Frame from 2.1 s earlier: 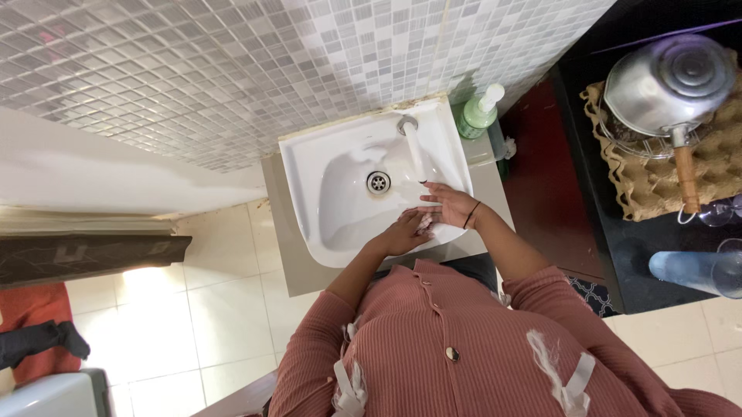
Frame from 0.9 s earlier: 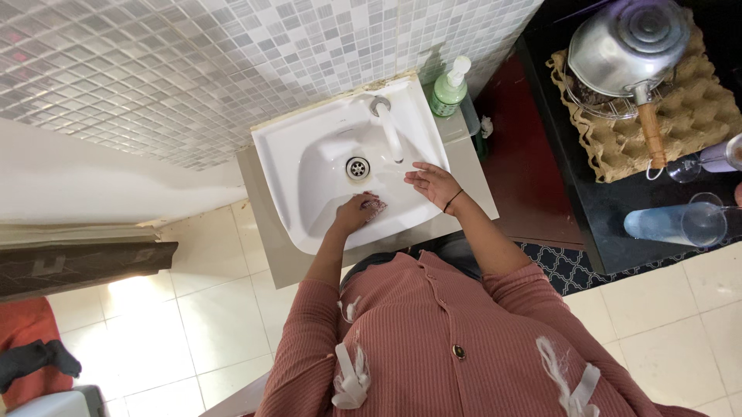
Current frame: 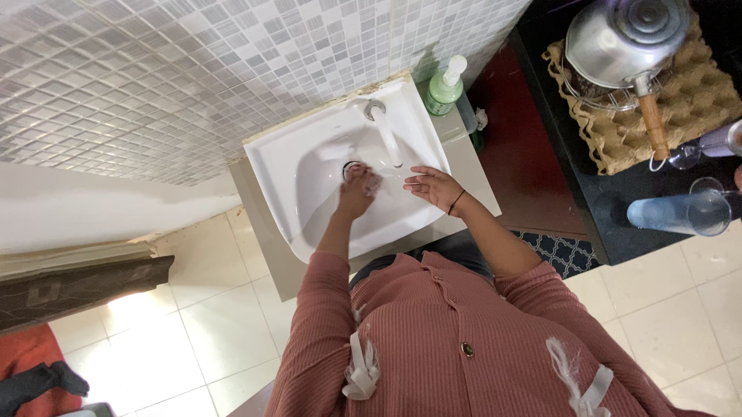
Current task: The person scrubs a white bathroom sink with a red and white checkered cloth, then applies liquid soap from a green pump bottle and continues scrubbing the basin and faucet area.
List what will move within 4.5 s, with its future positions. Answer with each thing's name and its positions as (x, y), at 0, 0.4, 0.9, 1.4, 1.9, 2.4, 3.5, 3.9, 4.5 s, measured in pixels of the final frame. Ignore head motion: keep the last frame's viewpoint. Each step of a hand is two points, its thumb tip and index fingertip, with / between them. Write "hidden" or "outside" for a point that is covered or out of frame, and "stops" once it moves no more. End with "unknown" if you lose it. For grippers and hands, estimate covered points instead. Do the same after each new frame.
red and white checkered cloth: (366, 181) (398, 200) (325, 236) (299, 221) (273, 163) (298, 203) (283, 160) (298, 175) (292, 194)
left hand: (373, 195)/(372, 172) (398, 212)/(391, 183) (327, 243)/(322, 222) (308, 235)/(295, 214) (281, 166)/(253, 163) (306, 215)/(282, 198) (289, 171)/(265, 156) (310, 184)/(277, 172) (307, 204)/(271, 192)

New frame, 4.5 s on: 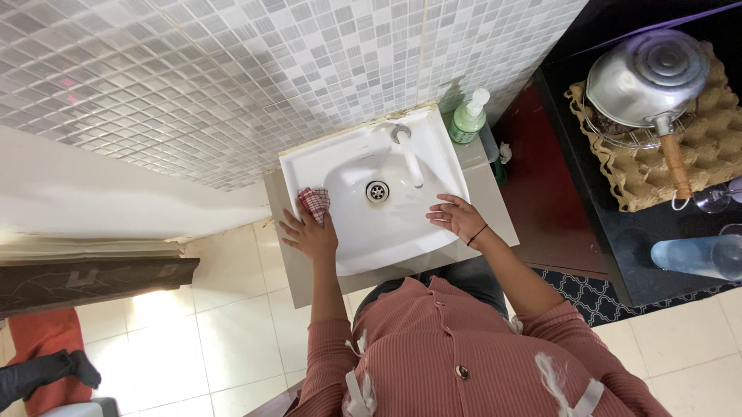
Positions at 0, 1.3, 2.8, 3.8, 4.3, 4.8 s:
red and white checkered cloth: (314, 203) (376, 150) (458, 220) (398, 131) (414, 150) (423, 168)
left hand: (328, 213)/(295, 200) (366, 166)/(369, 142) (436, 237)/(432, 207) (327, 232)/(306, 216) stops
right hand: (445, 205)/(437, 197) (448, 209)/(442, 201) (441, 243)/(443, 217) (402, 148)/(399, 124) (414, 171)/(421, 139) (417, 180)/(432, 152)

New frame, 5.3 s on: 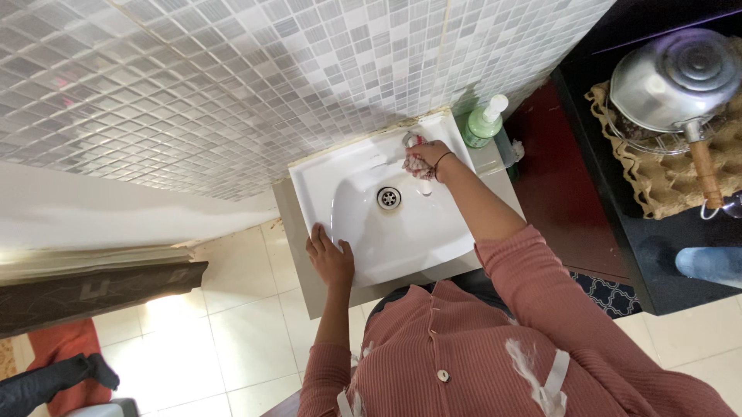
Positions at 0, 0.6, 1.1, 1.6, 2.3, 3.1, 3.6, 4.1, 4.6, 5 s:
red and white checkered cloth: (417, 166) (436, 177) (436, 178) (429, 177) (408, 145) (478, 223) (454, 183) (435, 140) (465, 197) (457, 173)
right hand: (408, 151)/(413, 151) (427, 191)/(432, 174) (426, 192)/(439, 178) (414, 192)/(433, 174) (410, 153)/(408, 146) (474, 241)/(475, 210) (458, 195)/(446, 181) (443, 154)/(439, 139) (463, 220)/(469, 196) (465, 200)/(458, 173)

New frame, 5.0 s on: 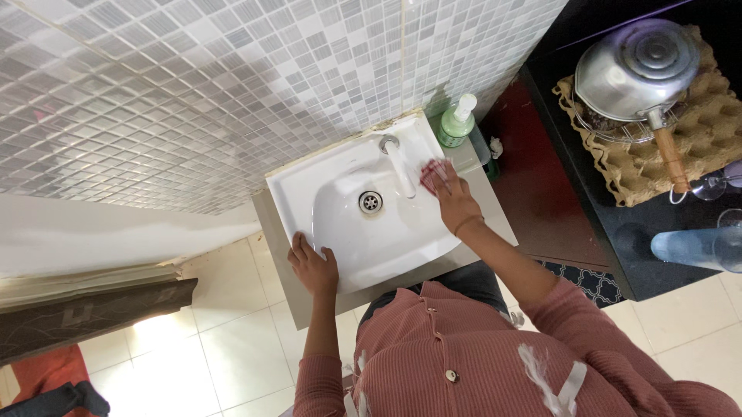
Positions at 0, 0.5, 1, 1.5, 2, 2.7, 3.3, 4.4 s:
red and white checkered cloth: (436, 176) (418, 143) (451, 211) (447, 191) (442, 182) (450, 208) (421, 149) (448, 210)
right hand: (445, 202)/(436, 176) (430, 164)/(417, 139) (455, 235)/(452, 205) (457, 215)/(448, 188) (444, 203)/(441, 179) (452, 232)/(455, 202) (428, 170)/(426, 149) (449, 230)/(454, 210)

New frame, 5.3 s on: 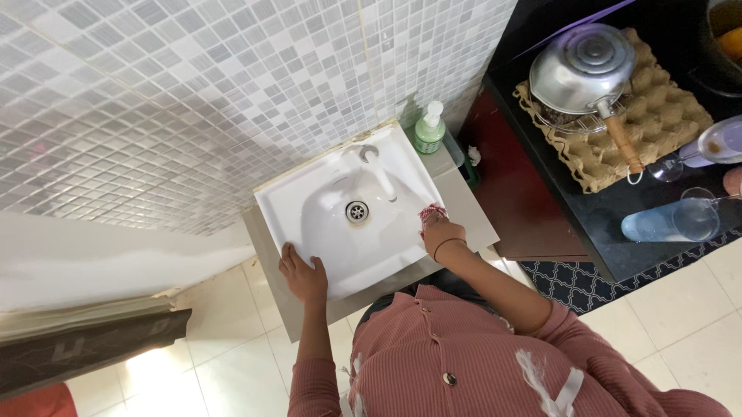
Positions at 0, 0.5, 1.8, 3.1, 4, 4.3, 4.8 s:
red and white checkered cloth: (432, 217) (422, 193) (408, 178) (414, 175) (412, 166) (440, 216) (405, 202)
left hand: (313, 259)/(290, 245) (312, 259)/(290, 245) (313, 262)/(291, 249) (313, 263)/(290, 251) (313, 260)/(290, 247) (318, 252)/(304, 242) (403, 232)/(392, 214)
right hand: (428, 233)/(439, 213) (426, 213)/(428, 190) (404, 194)/(416, 175) (423, 187)/(414, 165) (413, 179)/(408, 157) (441, 233)/(432, 201) (410, 212)/(402, 187)

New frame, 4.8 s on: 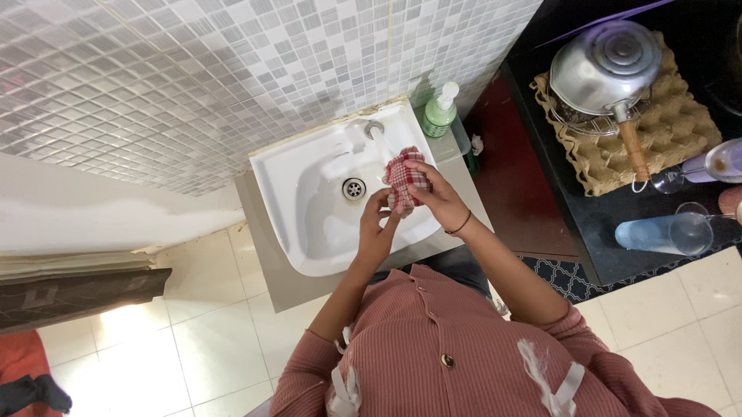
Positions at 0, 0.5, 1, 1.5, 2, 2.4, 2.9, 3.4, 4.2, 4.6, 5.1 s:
red and white checkered cloth: (406, 180) (385, 186) (394, 207) (384, 200) (379, 217) (387, 209) (412, 186) (441, 184) (435, 124) (432, 169) (438, 189)
left hand: (400, 210)/(392, 190) (386, 207)/(365, 184) (375, 226)/(356, 191) (389, 224)/(358, 193) (378, 215)/(379, 208) (387, 210)/(394, 210) (411, 200)/(410, 192) (426, 207)/(420, 195) (338, 237)/(337, 230) stops
right hand: (410, 189)/(405, 164) (406, 202)/(416, 171) (395, 224)/(397, 198) (386, 213)/(392, 197) (388, 225)/(391, 205) (383, 232)/(385, 199) (420, 211)/(415, 185) (448, 204)/(441, 182) (439, 146)/(427, 126) (438, 193)/(426, 173) (433, 213)/(431, 191)

